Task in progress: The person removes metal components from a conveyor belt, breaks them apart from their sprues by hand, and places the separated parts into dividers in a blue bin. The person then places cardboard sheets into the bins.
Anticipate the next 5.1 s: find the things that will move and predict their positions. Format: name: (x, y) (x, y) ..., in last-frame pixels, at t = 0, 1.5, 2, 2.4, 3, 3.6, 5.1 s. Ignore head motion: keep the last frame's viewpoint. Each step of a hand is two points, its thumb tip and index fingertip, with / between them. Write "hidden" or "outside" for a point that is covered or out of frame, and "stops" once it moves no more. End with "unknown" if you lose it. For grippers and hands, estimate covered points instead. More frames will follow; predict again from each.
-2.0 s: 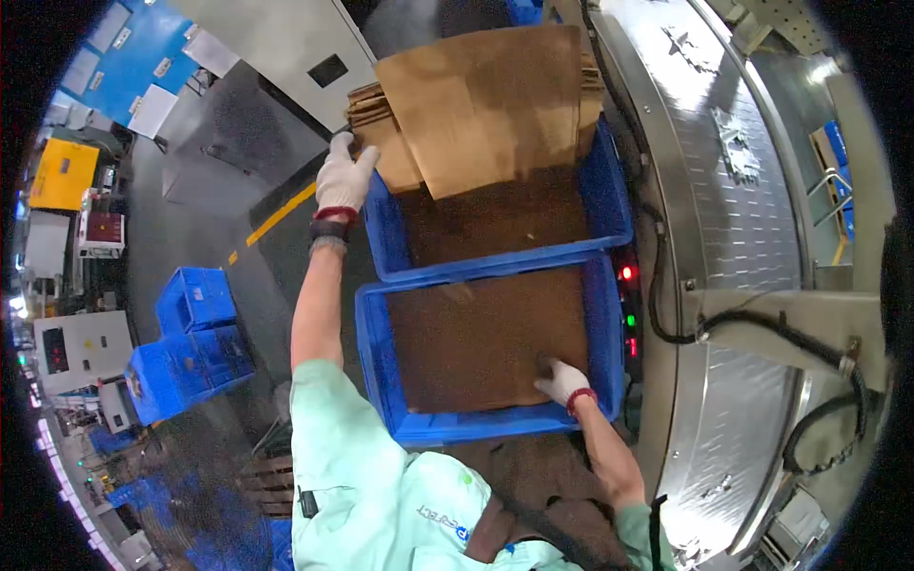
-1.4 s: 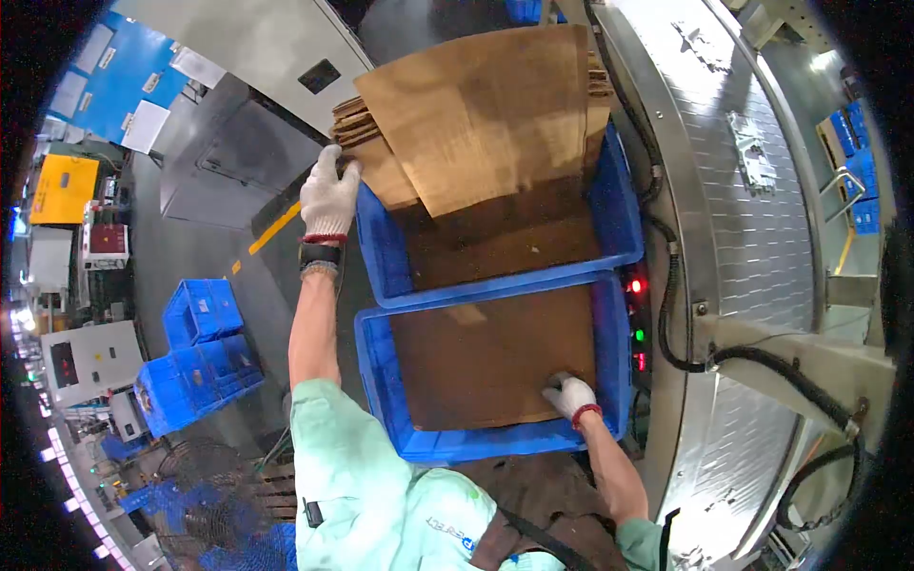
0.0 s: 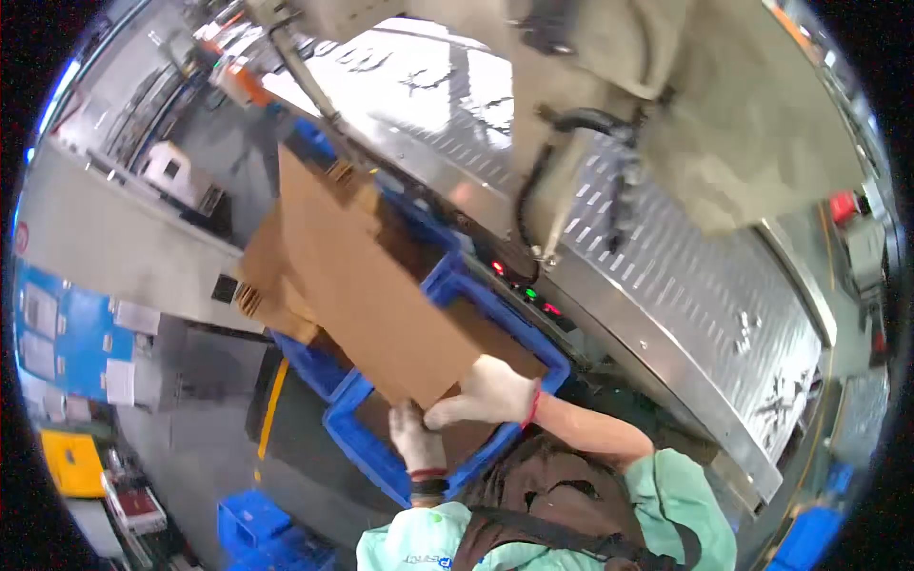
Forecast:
brown cardboard sheet: (368, 293) outside outside (661, 560) (675, 567) outside (664, 562)
left hand: (411, 406)/(408, 403) (532, 441)/(514, 443) (538, 453)/(520, 442) (536, 449)/(513, 433) (536, 447)/(509, 431) (537, 447)/(512, 435) (532, 445)/(514, 446)
right hand: (434, 419)/(422, 375) outside (676, 559)/(677, 559) outside (681, 516)/(683, 510) (687, 531)/(689, 529) (684, 512)/(684, 509)

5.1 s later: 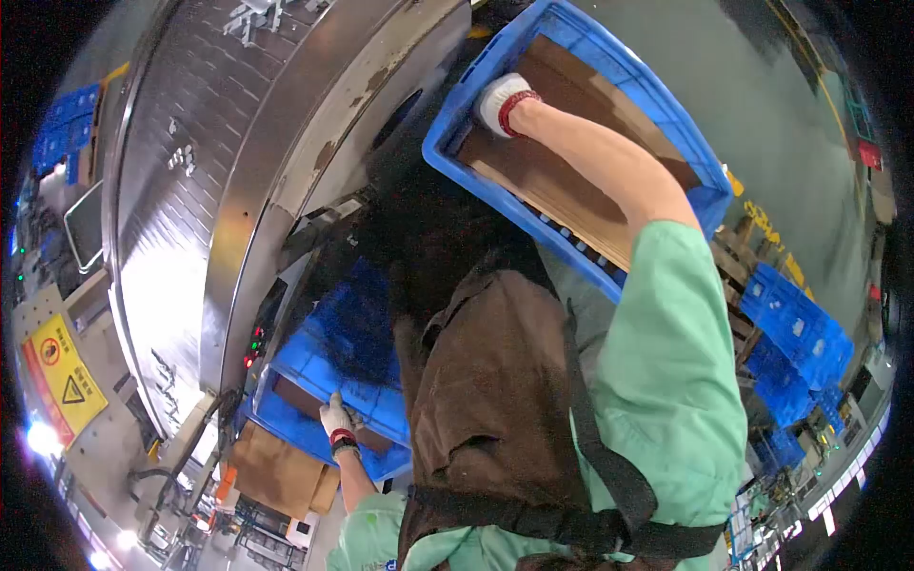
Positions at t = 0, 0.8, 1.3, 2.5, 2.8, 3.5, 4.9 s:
brown cardboard sheet: (574, 160) (552, 144) (563, 151) (526, 291) hidden hidden hidden
left hand: (334, 390)/(339, 401) (331, 391)/(336, 400) (336, 386)/(336, 395) (421, 443)/(429, 435) (441, 454)/(449, 444) (432, 482)/(438, 473) (319, 496)/(324, 494)
right hand: (489, 110)/(486, 107) (562, 135)/(593, 101) (475, 157)/(488, 122) (486, 318)/(492, 282) (348, 473)/(334, 463) (357, 493)/(348, 486) (360, 469)/(361, 463)

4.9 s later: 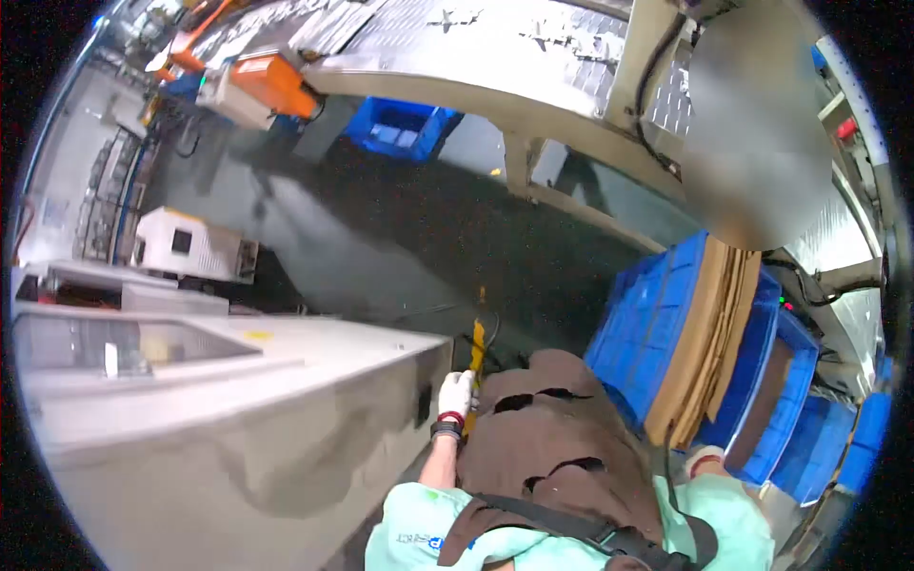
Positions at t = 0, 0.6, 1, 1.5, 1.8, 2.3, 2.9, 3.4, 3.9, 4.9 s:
silver metal casting with sprue: hidden outside outside outside outside (382, 6) (391, 8) (393, 10) (425, 12) (473, 25)
silver metal casting with sprue: hidden (292, 4) (292, 4) (292, 4) (292, 4) (292, 4) (305, 1) outside (375, 10) (443, 16)
silver metal casting with sprue: (451, 20) (451, 20) (451, 20) (451, 20) (451, 20) (451, 20) (451, 20) (451, 20) (474, 13) (499, 26)
silver metal casting with sprue: (550, 31) (550, 31) (550, 31) (550, 31) (550, 31) (550, 31) (550, 31) (550, 31) (550, 31) (526, 25)
silver metal casting with sprue: (596, 47) (596, 47) (596, 47) (596, 47) (596, 47) (596, 47) (596, 47) (596, 47) (596, 47) (554, 33)
left hand: (471, 371)/(472, 378) (412, 202)/(419, 214) (344, 80)/(348, 84) outside/(300, 5) outside outside (299, 4)/(294, 10) (321, 0)/(319, 3) (367, 11)/(363, 16) (444, 19)/(439, 19)
right hand: (684, 460)/(690, 456) (579, 257)/(578, 266) (469, 65)/(476, 71) (364, 36)/(369, 32) (365, 31)/(371, 28) (365, 31)/(368, 27) (368, 29)/(374, 29) (371, 16)/(381, 6) (403, 14)/(412, 13) (475, 25)/(493, 20)

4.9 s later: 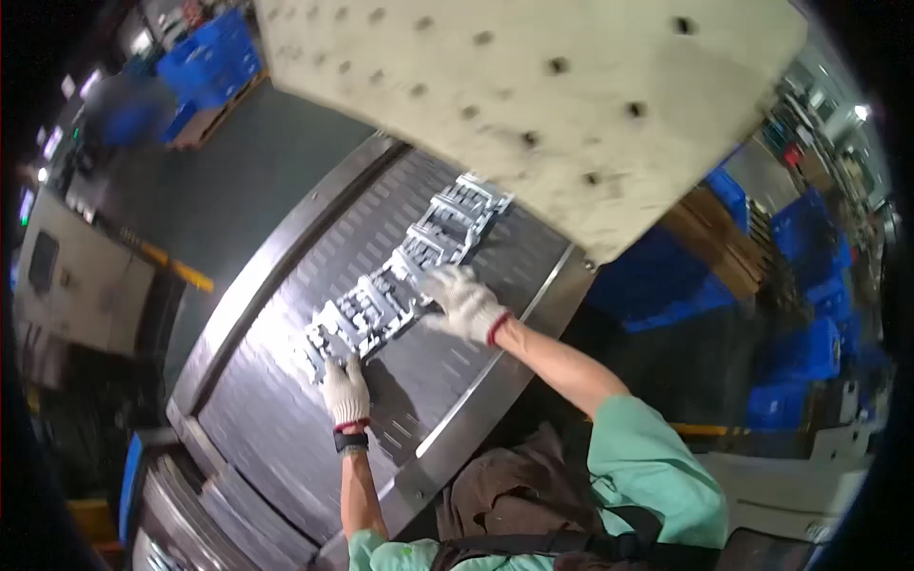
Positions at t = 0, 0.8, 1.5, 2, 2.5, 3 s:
silver metal casting with sprue: (371, 310) (471, 178) (555, 88) (546, 83) stops
silver metal casting with sprue: (326, 347) (423, 225) (533, 105) stops
silver metal casting with sprue: (410, 277) (530, 133) (608, 51) (623, 60) hidden hidden
silver metal casting with sprue: (441, 237) (558, 102) (622, 36) (631, 51) hidden hidden
silver metal casting with sprue: (473, 204) (576, 83) (633, 23) (640, 43) hidden hidden
left hand: (353, 356)/(339, 359) (415, 244)/(394, 251) (542, 120)/(527, 123) (656, 220)/(642, 231) (784, 274)/(776, 279) (810, 229)/(806, 233)
right hand: (425, 323)/(418, 287) (612, 298)/(587, 264) (789, 273)/(779, 278) (788, 388)/(781, 399) (829, 293)/(823, 299) (826, 338)/(823, 349)

